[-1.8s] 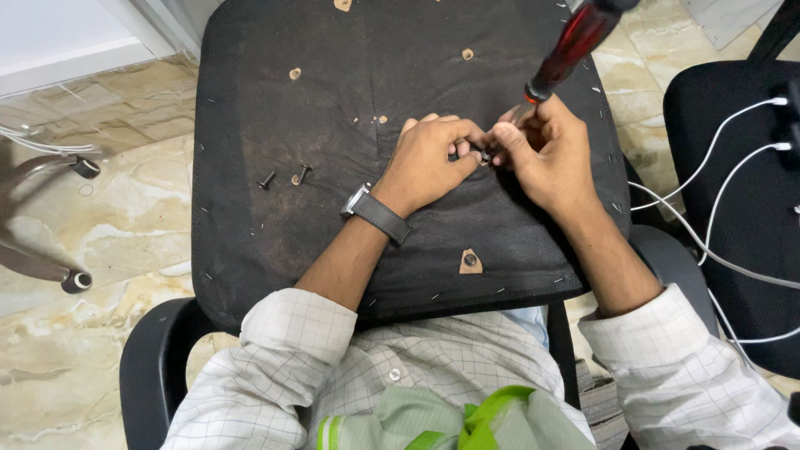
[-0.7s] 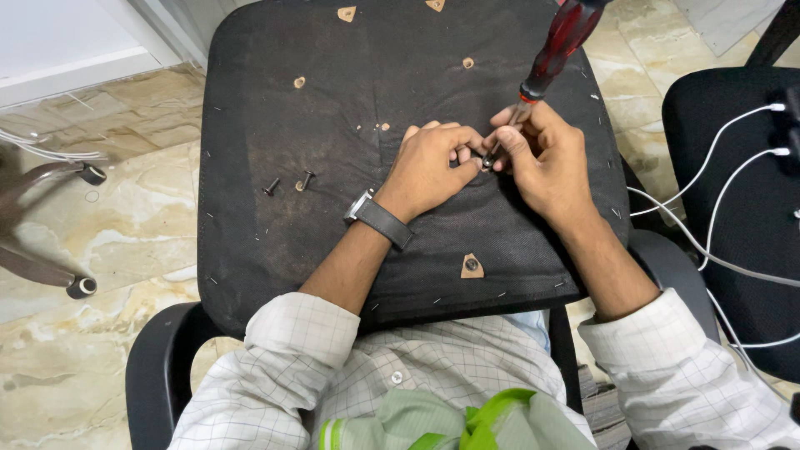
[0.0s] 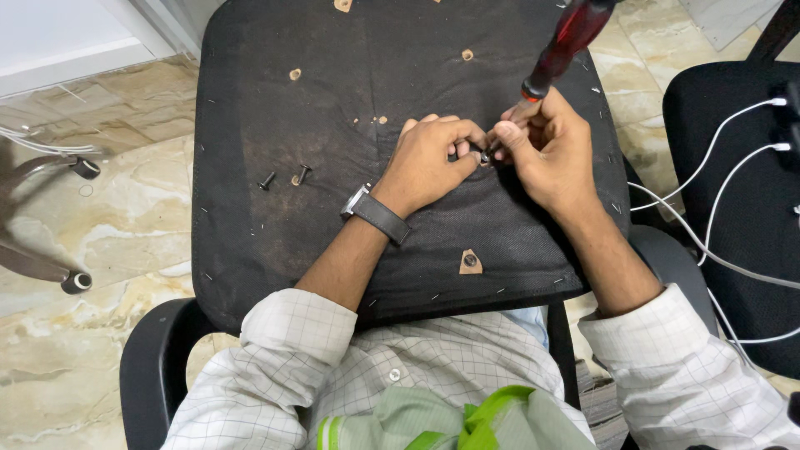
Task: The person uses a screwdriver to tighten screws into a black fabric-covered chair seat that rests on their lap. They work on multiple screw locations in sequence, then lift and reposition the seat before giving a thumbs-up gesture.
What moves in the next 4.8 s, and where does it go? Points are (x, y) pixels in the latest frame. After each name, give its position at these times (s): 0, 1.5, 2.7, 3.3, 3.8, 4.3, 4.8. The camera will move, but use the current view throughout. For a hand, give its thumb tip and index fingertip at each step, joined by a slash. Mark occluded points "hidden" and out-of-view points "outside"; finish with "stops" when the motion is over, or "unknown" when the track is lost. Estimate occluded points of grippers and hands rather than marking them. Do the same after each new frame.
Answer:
red-handled screwdriver: (548, 69) (531, 54) (545, 64) (543, 66) (552, 67) stops
right hand: (501, 121)/(512, 118) (504, 118)/(499, 105) (508, 114)/(504, 108) stops

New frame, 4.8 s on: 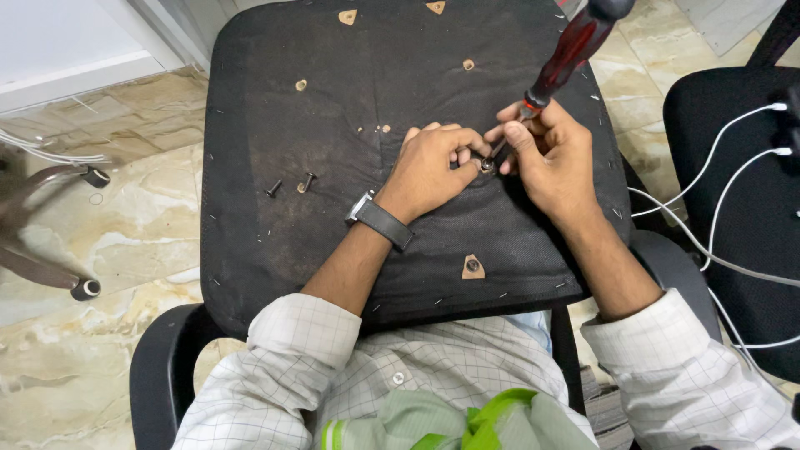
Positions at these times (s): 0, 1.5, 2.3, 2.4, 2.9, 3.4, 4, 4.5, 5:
red-handled screwdriver: (550, 79) (545, 89) (536, 74) (539, 75) (536, 76) (533, 76) (543, 85) (546, 83) (527, 90)
left hand: (477, 169)/(486, 159) (489, 174)/(484, 160) (488, 174)/(483, 161) (487, 174)/(483, 162) (486, 174)/(483, 163) (492, 177)/(486, 165) (486, 171)/(482, 161) stops
right hand: (508, 123)/(505, 117) (501, 131)/(495, 129) (502, 131)/(497, 124) (504, 132)/(499, 126) (505, 129)/(496, 125) (502, 134)/(503, 131) (503, 134)/(496, 131) (502, 133)/(492, 129) (489, 145)/(490, 143)

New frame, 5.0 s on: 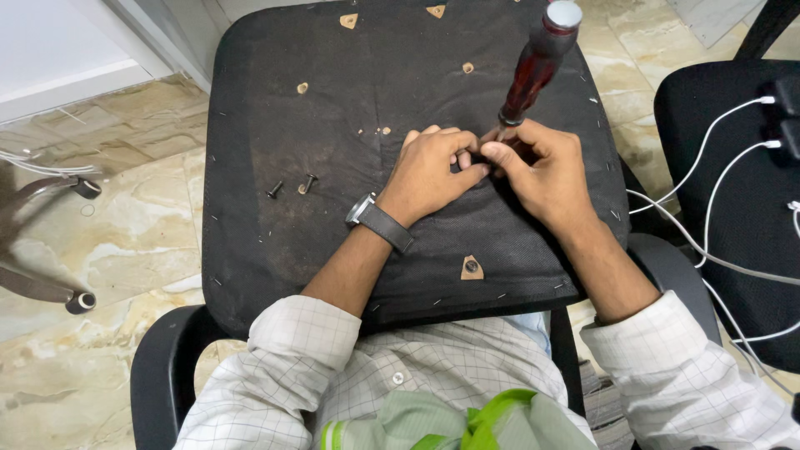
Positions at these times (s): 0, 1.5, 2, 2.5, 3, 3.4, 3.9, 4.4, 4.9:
red-handled screwdriver: (525, 90) (535, 92) (545, 91) (540, 94) (541, 99) (544, 94) (531, 96) (549, 95) (545, 98)
left hand: (484, 175)/(477, 166) (488, 173)/(481, 165) (485, 178)/(482, 167) (483, 177)/(482, 164) (482, 176)/(481, 165) (486, 176)/(481, 166) (485, 173)/(478, 165) (489, 174)/(479, 168) (486, 194)/(483, 180)

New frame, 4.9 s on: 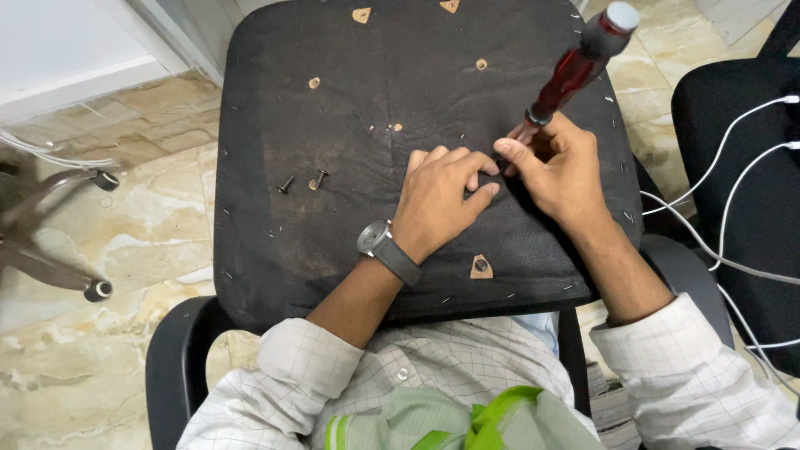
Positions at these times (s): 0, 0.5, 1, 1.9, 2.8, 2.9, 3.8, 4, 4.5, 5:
red-handled screwdriver: (558, 91) (551, 91) (565, 92) (450, 130) (330, 79) (333, 82) (342, 103) (337, 103) (266, 77) (300, 103)
small black screw: (502, 165) hidden hidden hidden (446, 185) stops
small black screw: (321, 179) (321, 179) (321, 179) (321, 179) hidden hidden (289, 208) (287, 204) (281, 183) (281, 187)
left hand: (496, 191)/(494, 176) (503, 206)/(502, 170) (506, 218)/(503, 168) (312, 186)/(301, 176) (308, 165)/(318, 155) (309, 161)/(316, 149) (291, 196)/(289, 194) (293, 189)/(290, 188) (298, 186)/(287, 181) (300, 188)/(290, 182)
right hand: (501, 141)/(512, 139) (503, 142)/(515, 143) (507, 144)/(525, 147) (456, 164)/(462, 156) (318, 136)/(324, 141) (320, 137)/(329, 141) (324, 162)/(329, 162) (320, 160)/(325, 158) (265, 132)/(277, 137) (279, 153)/(286, 151)

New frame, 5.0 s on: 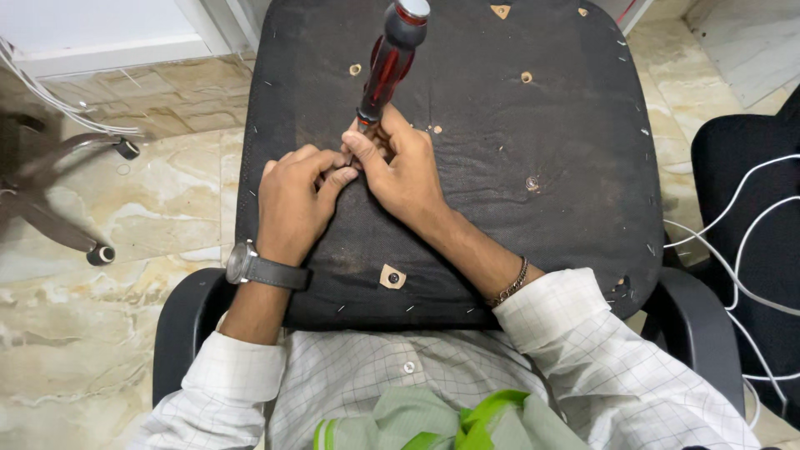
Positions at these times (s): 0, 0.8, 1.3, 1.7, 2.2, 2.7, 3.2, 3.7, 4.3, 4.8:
red-handled screwdriver: (379, 90) (376, 85) (368, 81) (357, 82) (371, 91) (345, 84) (330, 91) stops
small black screw: (350, 166) (349, 171) (347, 173) (345, 175) (346, 174) (342, 174) (340, 178) (345, 178) (340, 178) (338, 177)
left hand: (355, 172)/(345, 165) (358, 180)/(342, 167) (356, 182)/(339, 168) (349, 184)/(338, 167) (349, 181)/(332, 168) (348, 183)/(335, 169) (350, 184)/(333, 171) (347, 186)/(334, 177) (345, 186)/(333, 175) (343, 186)/(332, 167)
right hand: (348, 134)/(354, 134) (349, 135)/(354, 131) (349, 141)/(347, 136) (344, 144)/(339, 133) (340, 142)/(335, 141) (339, 149)/(339, 144) (330, 149)/(325, 149) (337, 140)/(328, 137) (334, 144)/(331, 143) (334, 140)/(325, 138)

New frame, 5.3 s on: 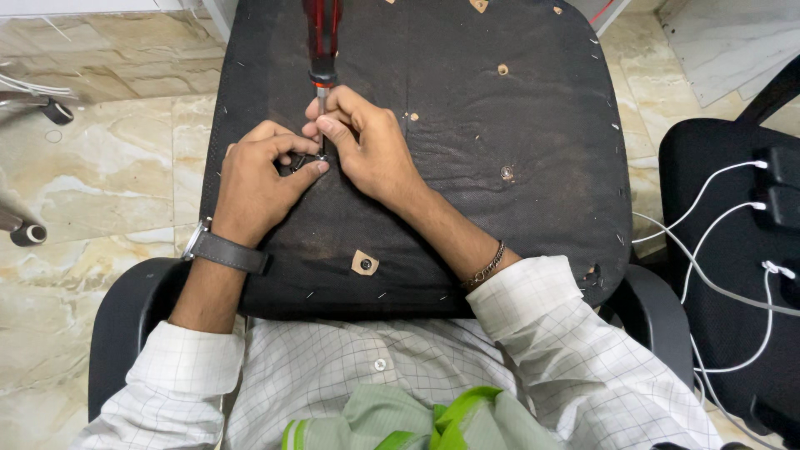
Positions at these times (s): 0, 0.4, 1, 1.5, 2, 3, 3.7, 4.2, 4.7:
red-handled screwdriver: (322, 63) (316, 67) (318, 74) (334, 75) (331, 70) (320, 68) (323, 71) (325, 67) (312, 76)
left hand: (325, 170)/(315, 147) (325, 168)/(311, 150) (326, 170)/(310, 149) (326, 173)/(307, 157) (325, 168)/(313, 150) (331, 169)/(311, 157) stops
right hand: (318, 114)/(313, 114) (310, 121)/(306, 113) (311, 128)/(305, 124) (316, 123)/(309, 121) (312, 120)/(308, 113) (321, 116)/(309, 113) (321, 123)/(307, 117) (319, 115)/(311, 118) (313, 127)/(320, 128)

